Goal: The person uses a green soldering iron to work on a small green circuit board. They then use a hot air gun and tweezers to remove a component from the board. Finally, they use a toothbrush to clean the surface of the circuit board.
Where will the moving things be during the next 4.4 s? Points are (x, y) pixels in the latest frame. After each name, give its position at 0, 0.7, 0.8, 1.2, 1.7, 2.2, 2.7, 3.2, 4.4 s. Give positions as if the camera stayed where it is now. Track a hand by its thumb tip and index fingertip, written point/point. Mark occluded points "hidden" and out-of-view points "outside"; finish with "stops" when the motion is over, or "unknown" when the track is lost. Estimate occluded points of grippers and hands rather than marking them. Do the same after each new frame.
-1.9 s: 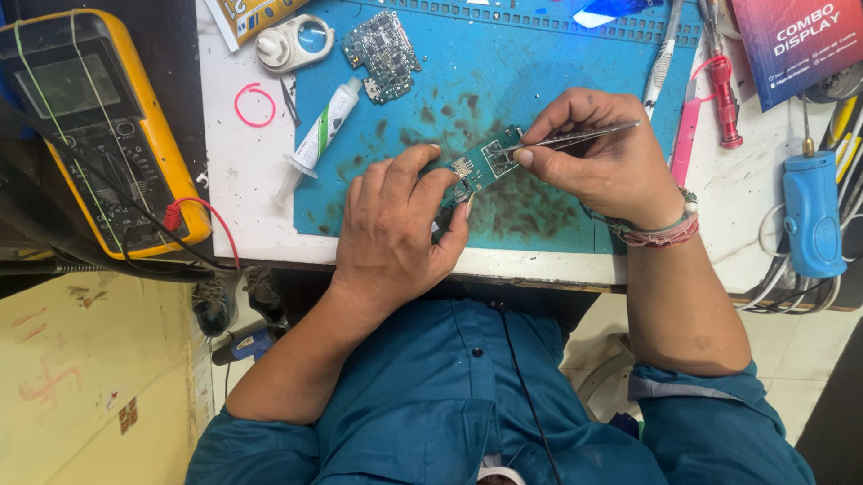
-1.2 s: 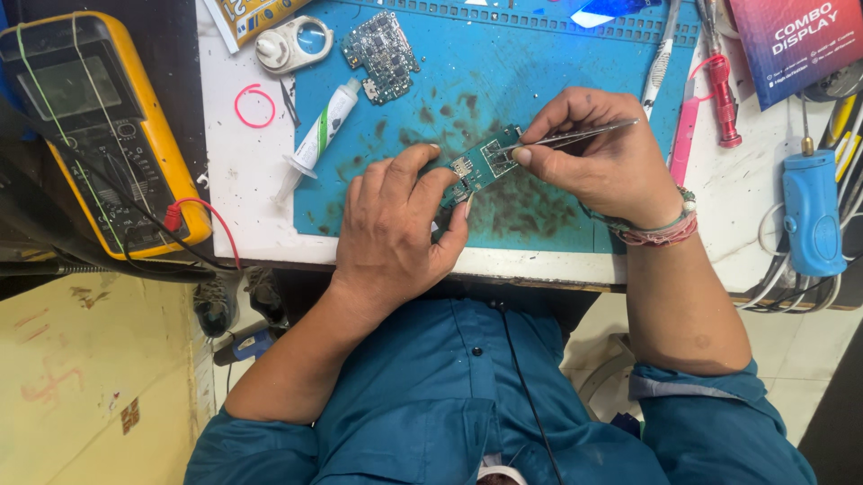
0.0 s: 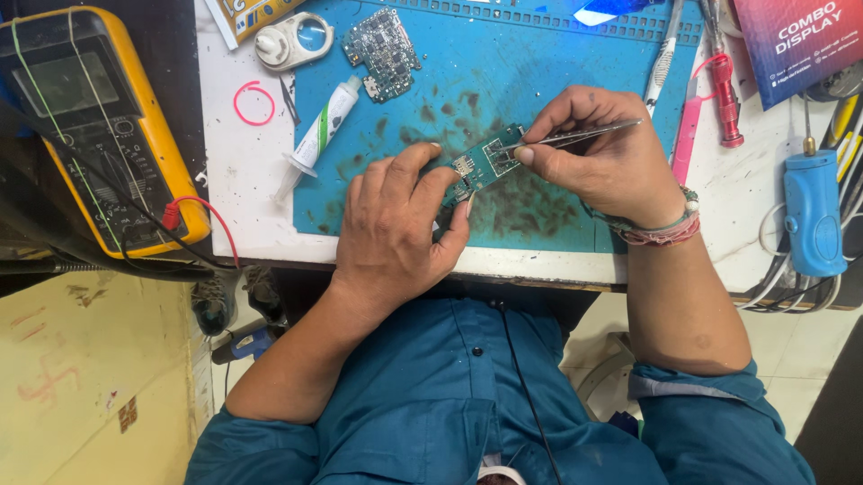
curved metal tweezers: (573, 135) (575, 134) (575, 134) (574, 134) (571, 131) (582, 117) (586, 164) (579, 169) (579, 168)
left hand: (462, 207)/(448, 174) (463, 207)/(449, 174) (463, 208)/(448, 175) (462, 207)/(448, 174) (462, 209)/(450, 174) (479, 243)/(476, 213) (491, 223)/(481, 163) stops
right hand: (525, 155)/(534, 144) (526, 154)/(535, 143) (526, 154)/(535, 144) (525, 155)/(534, 144) (525, 149)/(534, 137) (535, 126)/(541, 114) (548, 156)/(559, 148) (540, 158)/(553, 155) (541, 155)/(552, 153)

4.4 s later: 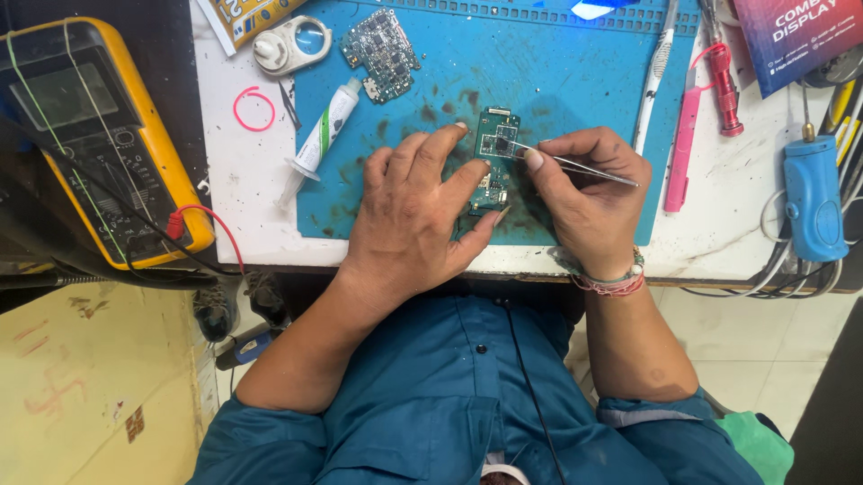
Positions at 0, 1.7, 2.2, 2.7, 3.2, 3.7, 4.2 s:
curved metal tweezers: (574, 164) hidden hidden hidden hidden outside (568, 68)

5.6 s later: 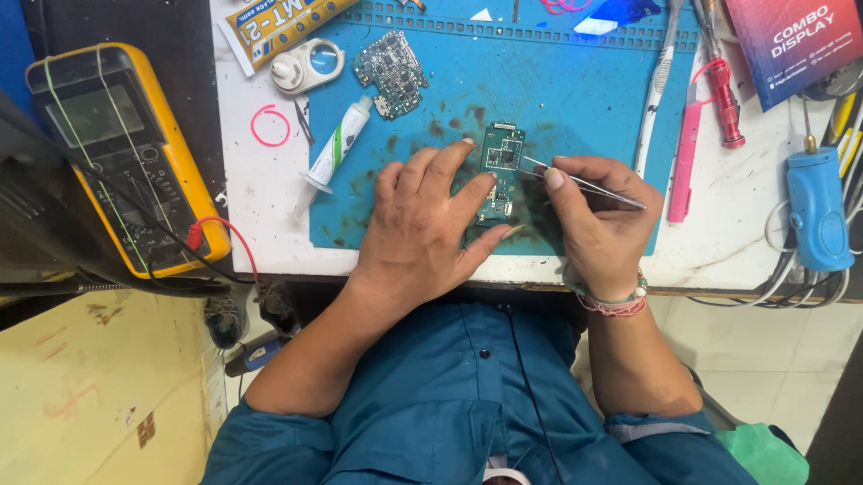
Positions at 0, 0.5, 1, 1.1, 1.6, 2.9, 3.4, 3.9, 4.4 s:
curved metal tweezers: (583, 185) (579, 185) (578, 184) (578, 184) (574, 184) (599, 186) (590, 195) (573, 199) (573, 201)
right hand: (558, 174)/(562, 161) (553, 175)/(558, 163) (550, 177)/(555, 163) (550, 177)/(555, 163) (550, 175)/(556, 162) (570, 169)/(579, 159) (555, 188)/(564, 181) (542, 192)/(553, 188) (541, 194)/(551, 187)

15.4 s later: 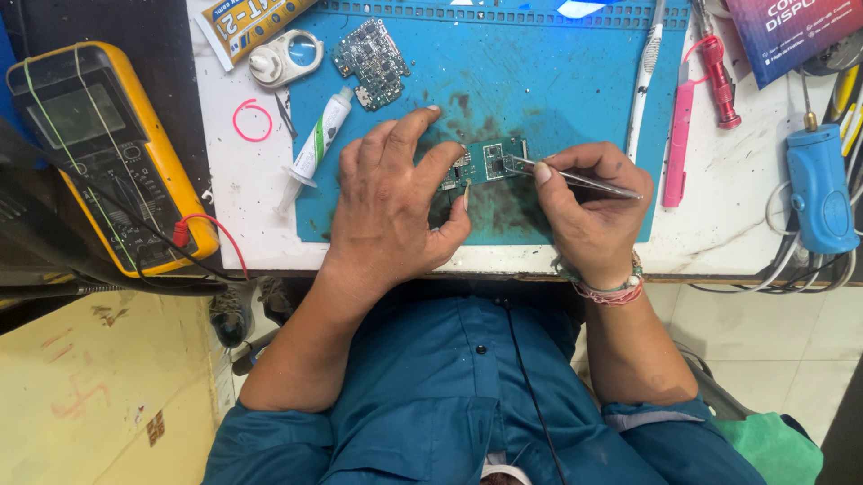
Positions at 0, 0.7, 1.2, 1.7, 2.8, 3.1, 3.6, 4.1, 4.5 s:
curved metal tweezers: (574, 178) (575, 164) (568, 162) (655, 34) (497, 38) stops
white and grey toothbrush: (649, 62) (649, 62) (649, 62) (649, 62) (560, 192) (569, 197) (560, 208) (548, 210) (558, 216)
right hand: (547, 167)/(554, 167) (545, 157)/(550, 160) (536, 159)/(541, 160) (605, 61)/(624, 57) (565, 199)/(566, 179) (565, 203)/(568, 185) (554, 209)/(561, 193) (545, 211)/(551, 196) (549, 215)/(555, 201)

